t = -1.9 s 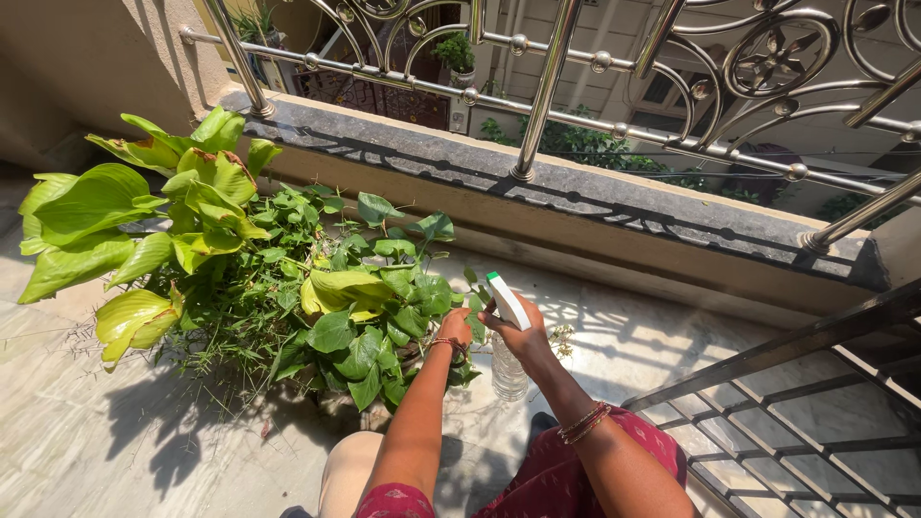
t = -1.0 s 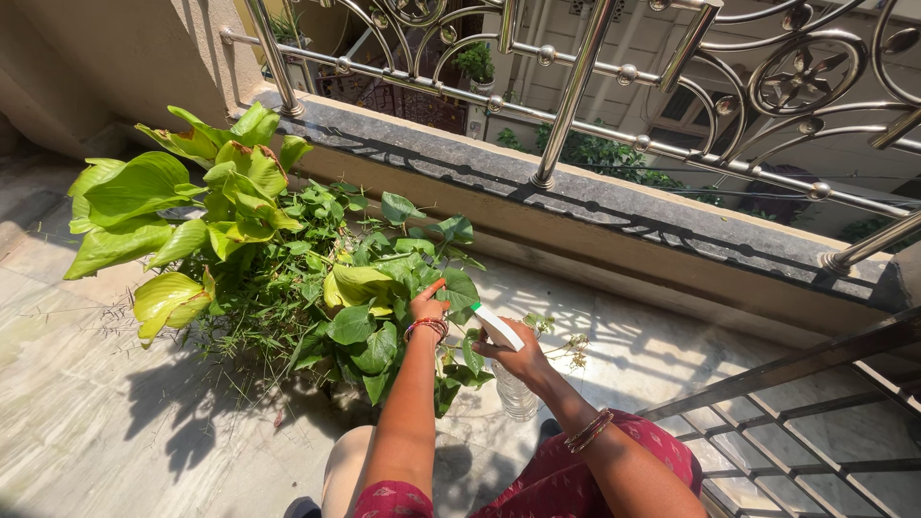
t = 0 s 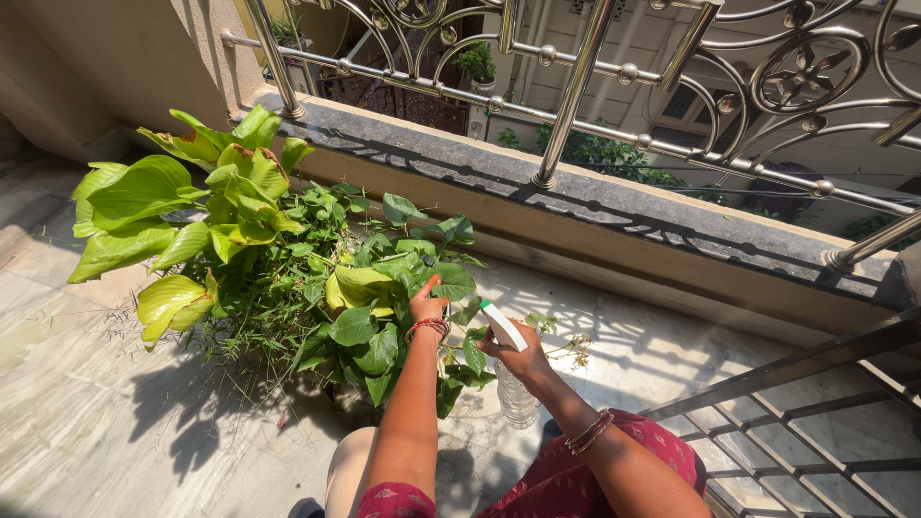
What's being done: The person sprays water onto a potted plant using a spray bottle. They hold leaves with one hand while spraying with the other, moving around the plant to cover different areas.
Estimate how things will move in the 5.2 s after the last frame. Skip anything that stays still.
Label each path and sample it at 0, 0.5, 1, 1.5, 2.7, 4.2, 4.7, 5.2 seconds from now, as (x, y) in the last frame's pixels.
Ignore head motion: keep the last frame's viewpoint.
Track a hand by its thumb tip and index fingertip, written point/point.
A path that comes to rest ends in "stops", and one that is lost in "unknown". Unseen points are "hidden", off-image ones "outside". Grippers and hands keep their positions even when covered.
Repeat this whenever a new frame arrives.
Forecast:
clear spray bottle with white head and green nozzle: (514, 370) (513, 368) (508, 369) (509, 367) (502, 359) (464, 331) (464, 333) (459, 339)
left hand: (449, 299)/(438, 272) (450, 298)/(439, 273) (452, 299)/(441, 272) (452, 298)/(442, 272) (451, 296)/(449, 280) (413, 258)/(409, 251) (412, 270)/(403, 264) (400, 270)/(387, 255)
right hand: (478, 346)/(487, 340) (475, 346)/(485, 339) (469, 354)/(477, 344) (471, 350)/(480, 341) (468, 334)/(477, 324) (430, 312)/(441, 303) (428, 316)/(439, 305) (420, 322)/(431, 312)

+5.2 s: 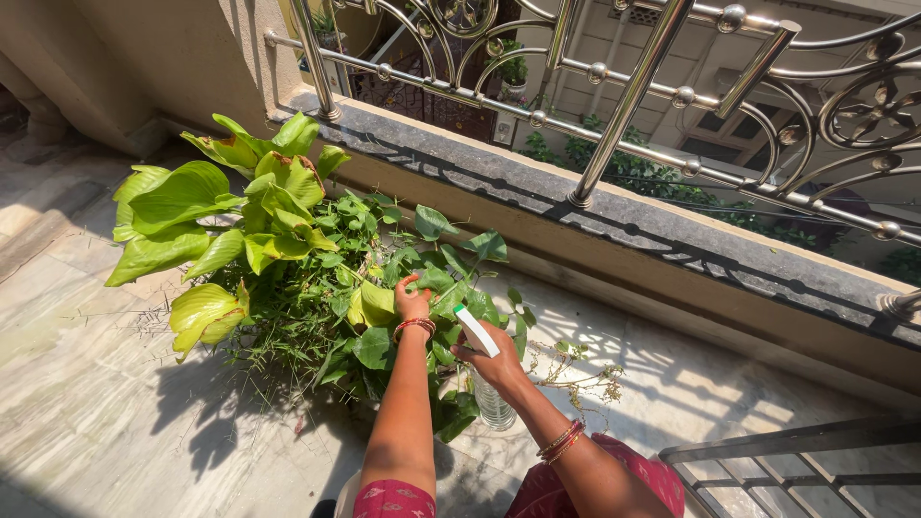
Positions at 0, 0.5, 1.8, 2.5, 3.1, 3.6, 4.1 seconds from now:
clear spray bottle with white head and green nozzle: (491, 374) (484, 375) (472, 370) (478, 373) (475, 372) stops
left hand: (429, 289)/(417, 273) (431, 293)/(432, 272) (399, 273)/(419, 265) (400, 271)/(419, 265) (411, 268)/(425, 263) (420, 264)/(431, 262) (394, 267)/(394, 256)

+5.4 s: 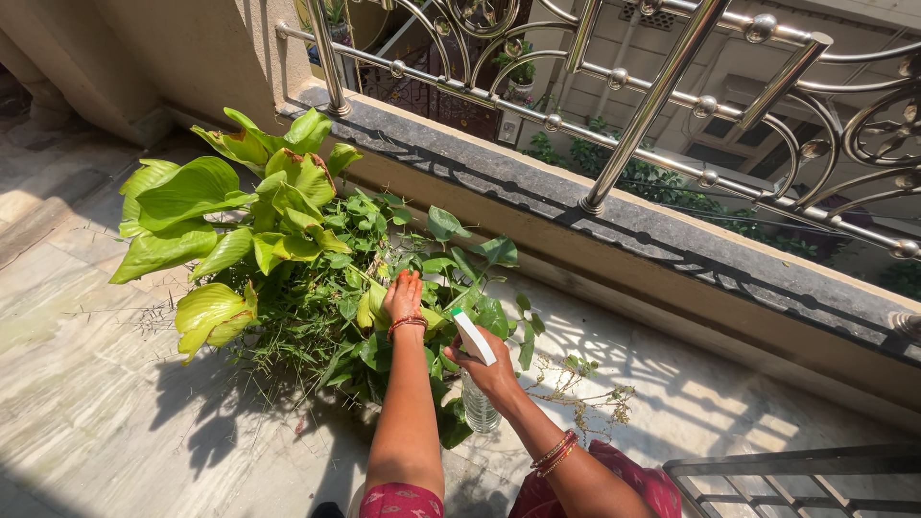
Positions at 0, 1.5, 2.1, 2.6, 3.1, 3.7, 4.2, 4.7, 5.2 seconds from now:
left hand: (402, 271)/(404, 267) (420, 288)/(416, 264) (408, 277)/(411, 258) (402, 276)/(408, 259) (402, 276)/(408, 259) (401, 276)/(406, 258) (401, 276)/(404, 257) (408, 278)/(401, 255) (412, 280)/(404, 256)

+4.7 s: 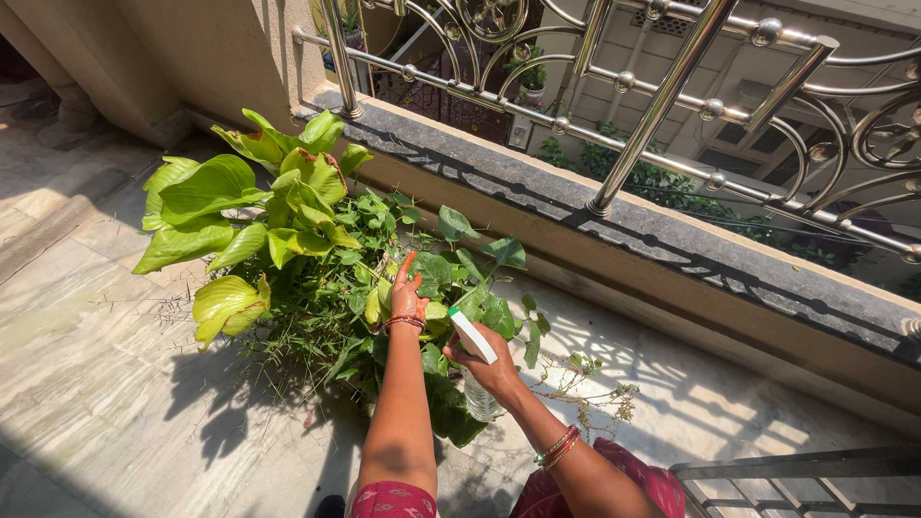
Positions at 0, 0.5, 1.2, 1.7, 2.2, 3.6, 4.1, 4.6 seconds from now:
clear spray bottle with white head and green nozzle: (479, 371) (480, 372) (485, 371) (492, 365) (499, 361) (492, 371) stops
left hand: (418, 275)/(412, 252) (422, 277)/(415, 253) (417, 268)/(410, 245) (418, 252)/(413, 233) (459, 233)/(458, 225) (437, 288)/(444, 258) (443, 272)/(434, 274) (434, 260)/(431, 283)
right hand: (444, 352)/(454, 343) (443, 356)/(453, 347) (448, 352)/(460, 345) (458, 341)/(471, 334) (467, 336)/(481, 332) (456, 348)/(467, 341) stops

